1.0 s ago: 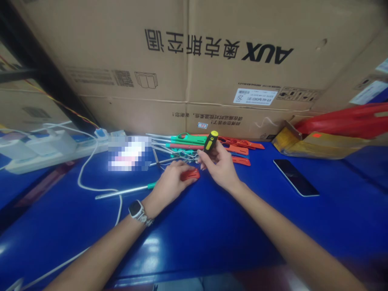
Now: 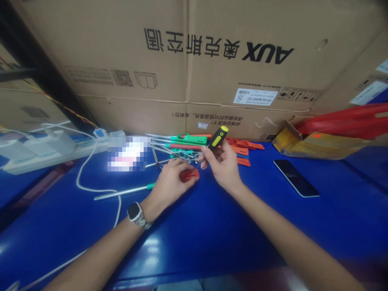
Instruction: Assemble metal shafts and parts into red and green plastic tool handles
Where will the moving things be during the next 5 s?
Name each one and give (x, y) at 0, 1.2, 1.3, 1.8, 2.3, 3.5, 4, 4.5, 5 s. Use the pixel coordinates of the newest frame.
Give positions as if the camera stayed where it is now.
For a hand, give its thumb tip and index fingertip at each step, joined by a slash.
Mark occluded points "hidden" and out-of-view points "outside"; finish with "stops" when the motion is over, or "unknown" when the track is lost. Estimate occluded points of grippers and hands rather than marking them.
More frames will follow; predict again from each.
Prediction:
black and yellow screwdriver: (216, 141) (216, 142) (217, 142) (213, 143) (210, 145) (203, 148) (206, 148) (204, 149) (200, 149)
red utility lighter with metal shaft: (182, 176) (182, 176) (181, 176) (182, 176) (182, 177) (187, 177) (191, 177) stops
left hand: (197, 176)/(196, 172) (195, 173)/(195, 175) (195, 173)/(195, 175) (195, 174)/(196, 175) (194, 179)/(195, 171) (199, 167)/(197, 166) (201, 167)/(202, 170) (202, 163)/(202, 166) (200, 163)/(199, 164)
right hand: (203, 148)/(207, 147) (202, 149)/(207, 149) (202, 149)/(208, 149) (200, 151)/(205, 149) (199, 153)/(203, 149) (191, 155)/(201, 154) (197, 155)/(194, 151) (193, 154)/(198, 151) (191, 154)/(204, 157)

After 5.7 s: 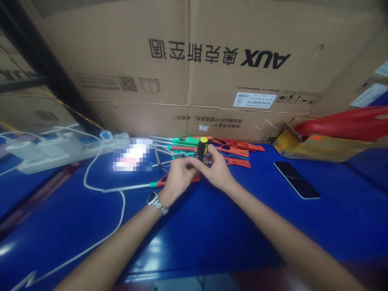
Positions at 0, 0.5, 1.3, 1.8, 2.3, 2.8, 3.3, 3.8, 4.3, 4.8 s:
black and yellow screwdriver: (201, 153) (208, 151) (205, 150) (203, 150) (210, 153) (204, 151) (206, 151) (219, 151) (218, 179) (222, 188)
red utility lighter with metal shaft: (193, 179) (187, 177) (187, 176) (187, 176) (187, 176) (188, 176) (186, 176) (187, 177) (184, 178) (193, 156)
left hand: (201, 166)/(203, 168) (201, 180)/(201, 171) (198, 181)/(193, 178) (198, 180)/(194, 178) (198, 180)/(193, 178) (198, 180)/(193, 178) (198, 180)/(193, 178) (199, 183)/(195, 176) (183, 183)/(183, 178) (194, 161)/(201, 150)
right hand: (192, 159)/(198, 157) (194, 160)/(201, 156) (197, 155)/(199, 156) (194, 156)/(199, 156) (196, 155)/(203, 154) (191, 157)/(204, 158) (195, 156)/(204, 158) (209, 150)/(221, 158) (209, 179)/(218, 177) (203, 160)/(195, 152)

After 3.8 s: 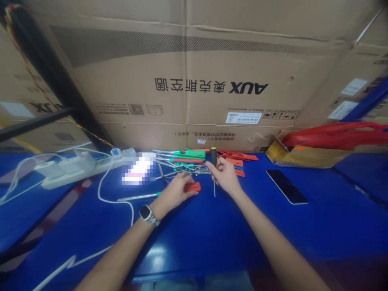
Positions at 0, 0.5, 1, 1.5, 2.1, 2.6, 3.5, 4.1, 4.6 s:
black and yellow screwdriver: (214, 165) (215, 189) (219, 199) stops
red utility lighter with metal shaft: (188, 188) (185, 189) (193, 169) (194, 169) (191, 146) (194, 149) (188, 150) stops
red plastic handle shell: (239, 172) (239, 172) (239, 172) (239, 172) (239, 172) (239, 172) (239, 172) (187, 195) (182, 195)
left hand: (198, 193)/(195, 186) (185, 194)/(184, 188) (193, 174)/(199, 164) (195, 174)/(196, 171) (185, 149)/(189, 149) (190, 152)/(193, 151) (222, 173)/(223, 167) (180, 201)/(181, 193) (172, 168)/(176, 167)
right hand: (206, 163)/(216, 170) (207, 189)/(215, 186) (201, 173)/(194, 166) (201, 174)/(197, 171) (203, 151)/(194, 143) (218, 154)/(209, 148) (235, 175)/(231, 166) (198, 192)/(193, 184) (202, 174)/(201, 172)

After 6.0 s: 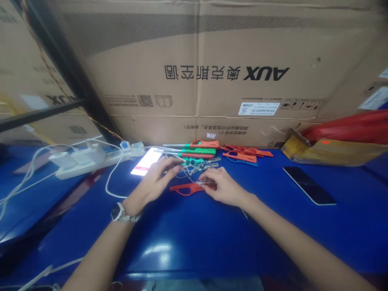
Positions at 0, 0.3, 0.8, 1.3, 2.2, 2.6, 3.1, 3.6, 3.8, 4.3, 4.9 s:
small metal igniter with white wire: (202, 183) (197, 182) (198, 181) (199, 183) (199, 182) (197, 180) (197, 179) (197, 178) (197, 178) (194, 184) (194, 184)
left hand: (179, 167)/(183, 164) (180, 165)/(186, 164) (180, 162)/(183, 168) (187, 168)/(185, 177) (185, 172)/(188, 172) (185, 179)/(185, 178) (194, 182)/(194, 179) (191, 174)/(192, 178) (192, 177)/(194, 182) (193, 183)/(192, 187) (191, 189)/(191, 189)
right hand: (203, 186)/(200, 183) (197, 178)/(195, 169) (198, 168)/(196, 168) (203, 173)/(201, 175) (203, 173)/(199, 171) (202, 179)/(199, 177) (201, 182)/(197, 176) (201, 180)/(201, 179) (202, 175)/(200, 174) (199, 189)/(197, 189) (199, 187)/(198, 191)

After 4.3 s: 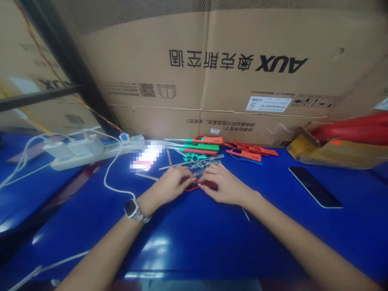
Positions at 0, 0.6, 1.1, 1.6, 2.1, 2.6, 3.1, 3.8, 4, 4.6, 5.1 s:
green plastic trigger: hidden hidden hidden hidden (193, 157) (187, 154) (191, 157) (195, 168) (194, 169) (195, 169) (192, 174)
left hand: (195, 179)/(194, 184) (193, 186)/(193, 186) (179, 181)/(183, 178) (179, 181)/(182, 181) (184, 175)/(184, 176) (179, 172)/(179, 174) (194, 168)/(189, 162) (197, 166)/(194, 172) (197, 165)/(194, 176) (199, 167)/(195, 180) (187, 175)/(191, 172)
right hand: (201, 186)/(199, 186) (202, 184)/(200, 188) (203, 191)/(200, 188) (203, 192)/(199, 187) (197, 157)/(194, 159) (186, 162)/(186, 160) (187, 161)/(192, 166) (199, 168)/(198, 169) (198, 166)/(197, 170) (197, 173)/(192, 168) (195, 179)/(192, 175)

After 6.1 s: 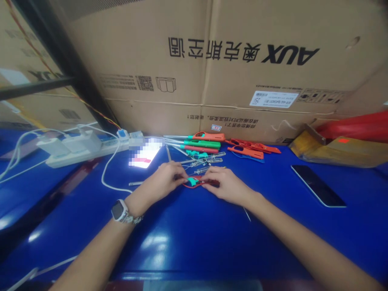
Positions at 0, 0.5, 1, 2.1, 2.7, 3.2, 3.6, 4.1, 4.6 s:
red plastic handle shell: (202, 183) (201, 182) (202, 184) (198, 188) stops
left hand: (189, 179)/(189, 183) (187, 179)/(190, 183) (189, 179)/(190, 182) (190, 184)/(192, 184) (187, 182)/(189, 185) (186, 182)/(188, 186) (186, 181)/(188, 185) (184, 185)/(185, 190) (180, 183)/(183, 189)
right hand: (203, 185)/(197, 183) (203, 186)/(198, 185) (203, 186)/(201, 187) (194, 186)/(195, 185) (198, 185)/(198, 187) (198, 185)/(199, 188) (197, 186)/(197, 191) (200, 188)/(195, 187) (200, 188)/(200, 189)

